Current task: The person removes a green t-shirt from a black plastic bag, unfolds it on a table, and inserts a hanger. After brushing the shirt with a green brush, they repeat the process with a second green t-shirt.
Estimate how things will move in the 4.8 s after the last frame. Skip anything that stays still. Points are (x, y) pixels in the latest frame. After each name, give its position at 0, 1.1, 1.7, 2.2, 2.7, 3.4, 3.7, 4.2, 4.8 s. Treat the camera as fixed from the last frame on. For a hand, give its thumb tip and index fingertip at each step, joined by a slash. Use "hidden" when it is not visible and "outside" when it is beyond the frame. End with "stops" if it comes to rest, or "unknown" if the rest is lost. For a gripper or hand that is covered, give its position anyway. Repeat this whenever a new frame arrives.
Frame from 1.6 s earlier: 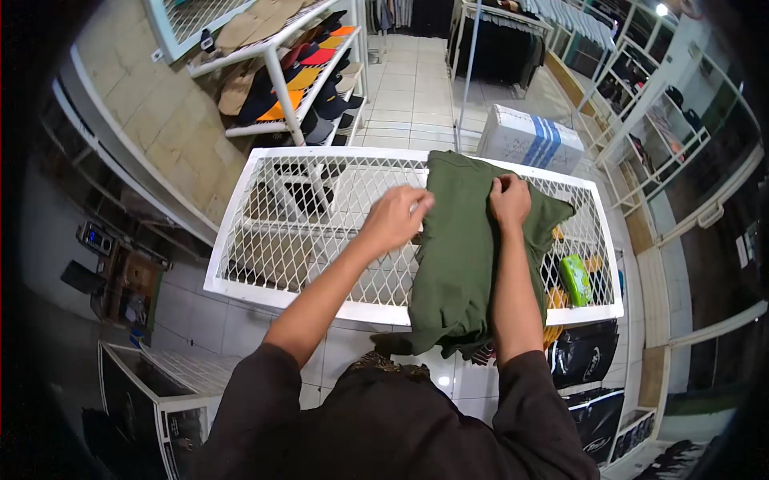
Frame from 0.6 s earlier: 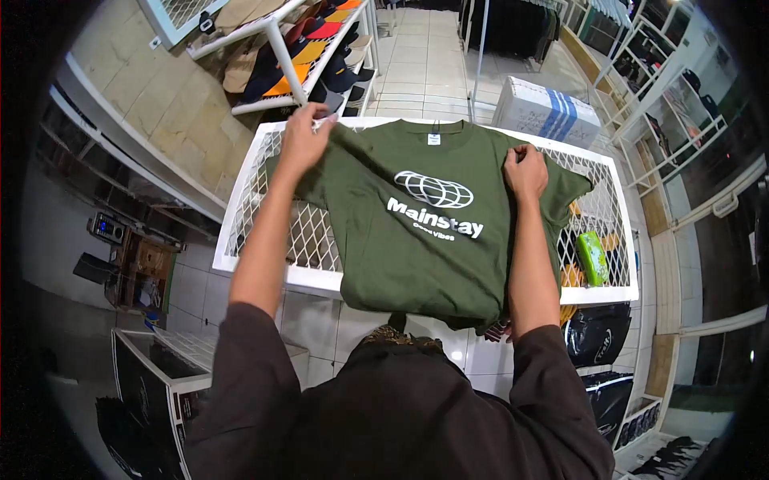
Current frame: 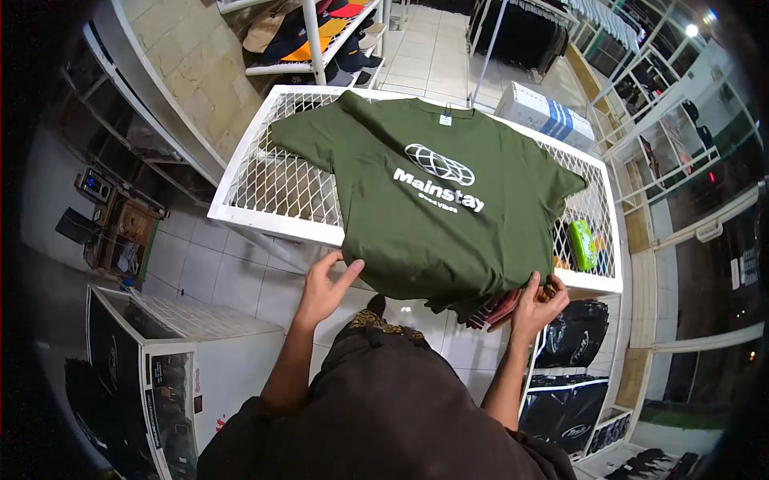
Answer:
green Mainstay t-shirt: (439, 204) (430, 226) (432, 195) (436, 139) (426, 175) (439, 192) (441, 199) (437, 191) (445, 173)
left hand: (355, 264)/(347, 259) (291, 230)/(324, 222) (313, 137)/(323, 121) (345, 61)/(348, 63) (352, 103)/(347, 104) (308, 247)/(285, 210) (298, 257)/(286, 230) (293, 253)/(299, 242) (289, 222)/(291, 212)
right hand: (538, 274)/(553, 275) (549, 255)/(555, 238) (565, 180)/(573, 164) (567, 103)/(584, 112) (530, 135)/(553, 130) (507, 300)/(533, 270) (533, 296)/(542, 284) (549, 291)/(558, 285) (587, 278)/(592, 273)

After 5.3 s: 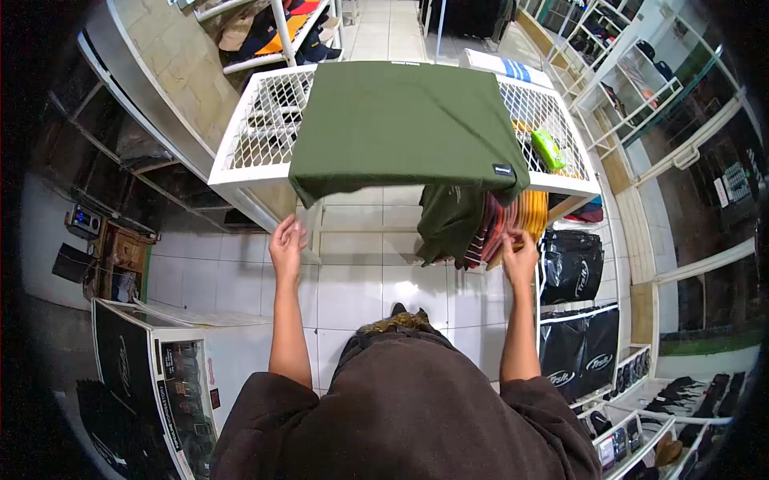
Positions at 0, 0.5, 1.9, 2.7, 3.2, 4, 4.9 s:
black clothes hanger: hidden hidden outside outside (291, 390) (419, 179) (437, 210)
left hand: (296, 224)/(293, 216) (300, 290)/(301, 284) outside outside (294, 410)/(277, 410) (355, 214)/(351, 207) (345, 205)/(338, 185)
right hand: (505, 234)/(510, 232) (391, 269)/(393, 266) outside outside (310, 378)/(283, 382) (441, 187)/(441, 161) (452, 228)/(460, 203)

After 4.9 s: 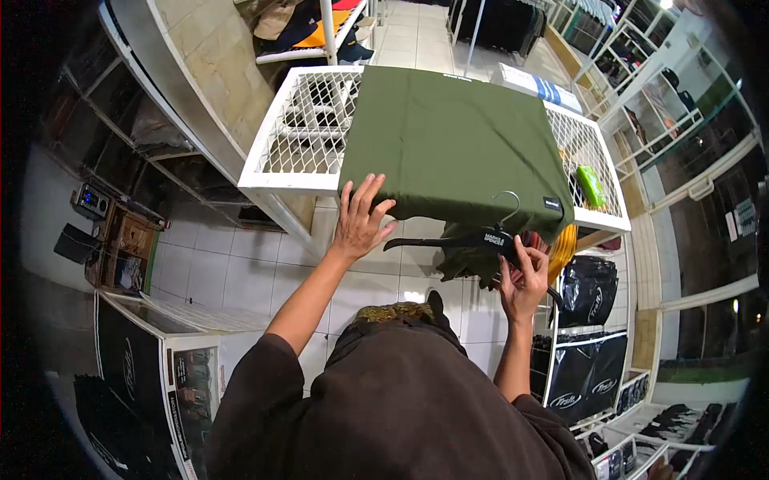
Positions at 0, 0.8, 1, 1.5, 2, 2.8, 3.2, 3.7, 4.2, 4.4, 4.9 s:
green Mainstay t-shirt: (454, 144) (457, 150) (457, 146) (457, 148) (456, 142) (454, 140) (457, 143) (456, 141) (453, 147) (442, 165) (444, 142)
black clothes hanger: (494, 241) (432, 244) (513, 239) (544, 232) (556, 197) hidden hidden hidden hidden hidden hidden
left hand: (393, 224)/(391, 204) (396, 207)/(395, 197) (388, 206)/(387, 196) (396, 224)/(396, 213) (421, 167)/(417, 156) (435, 160)/(429, 150) (435, 165)/(418, 156) (424, 183)/(409, 154) (355, 198)/(355, 197) (343, 231)/(341, 232) (412, 182)/(398, 174)
right hand: (505, 260)/(518, 238) (453, 261)/(460, 243) (501, 234)/(518, 222) (512, 204)/(513, 184) (535, 208)/(537, 192) (547, 198)/(551, 193) (502, 180)/(517, 170) (503, 196)/(520, 167) (539, 221)/(540, 219) (521, 249)/(525, 251) (487, 188)/(499, 184)

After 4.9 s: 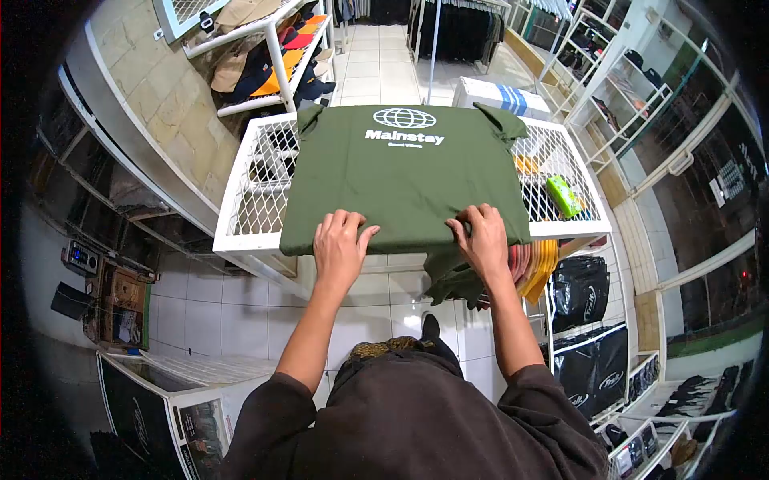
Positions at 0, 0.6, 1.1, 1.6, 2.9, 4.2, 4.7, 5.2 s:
green Mainstay t-shirt: (406, 178) (406, 188) (410, 181) (406, 193) (395, 195) (397, 153) (359, 175) (307, 257)
black clothes hanger: hidden hidden hidden hidden hidden (387, 68) (347, 43) (276, 126)
left hand: (375, 229)/(361, 224) (374, 231)/(346, 180) (322, 247)/(322, 243) (318, 261)/(318, 259) (366, 243)/(338, 186) (367, 113)/(348, 86) (322, 71)/(310, 36) (260, 165)/(239, 128)
right hand: (452, 223)/(464, 216) (449, 222)/(476, 177) (500, 238)/(501, 235) (500, 250)/(500, 242) (445, 230)/(474, 181) (384, 33)/(385, 36) (351, 80)/(358, 70) (290, 168)/(315, 166)

